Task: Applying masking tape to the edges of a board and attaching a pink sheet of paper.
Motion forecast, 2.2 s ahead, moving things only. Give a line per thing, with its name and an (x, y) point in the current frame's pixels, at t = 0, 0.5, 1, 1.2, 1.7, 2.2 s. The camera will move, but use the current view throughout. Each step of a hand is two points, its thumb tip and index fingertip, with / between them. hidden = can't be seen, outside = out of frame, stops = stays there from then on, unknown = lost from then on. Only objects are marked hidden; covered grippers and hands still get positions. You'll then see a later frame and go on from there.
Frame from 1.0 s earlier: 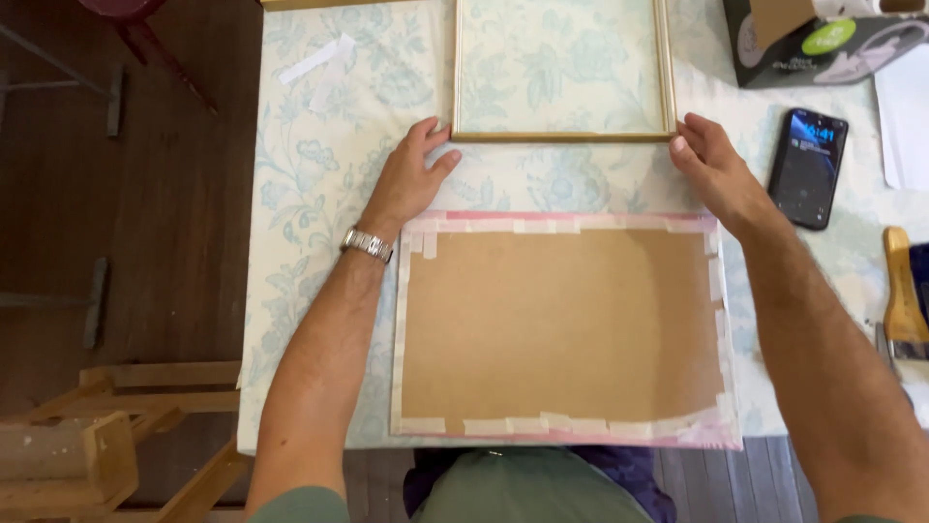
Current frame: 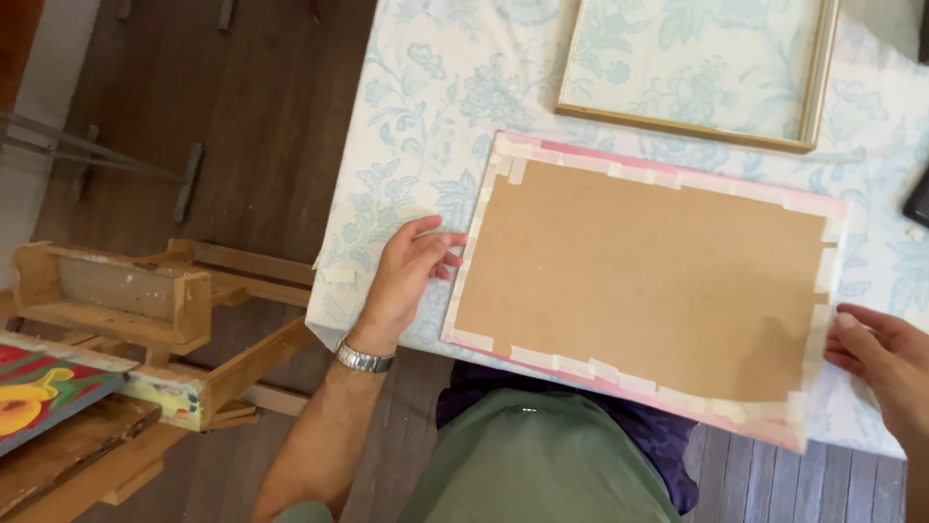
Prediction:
board covered with pink paper: (646, 283) (696, 271) (618, 196) (527, 198) (387, 123) (435, 127)
left hand: (447, 237)/(443, 222) (442, 226)/(450, 247) (289, 264)/(305, 216) (316, 291)/(332, 246) (353, 262)/(346, 233) (380, 253)/(398, 248)

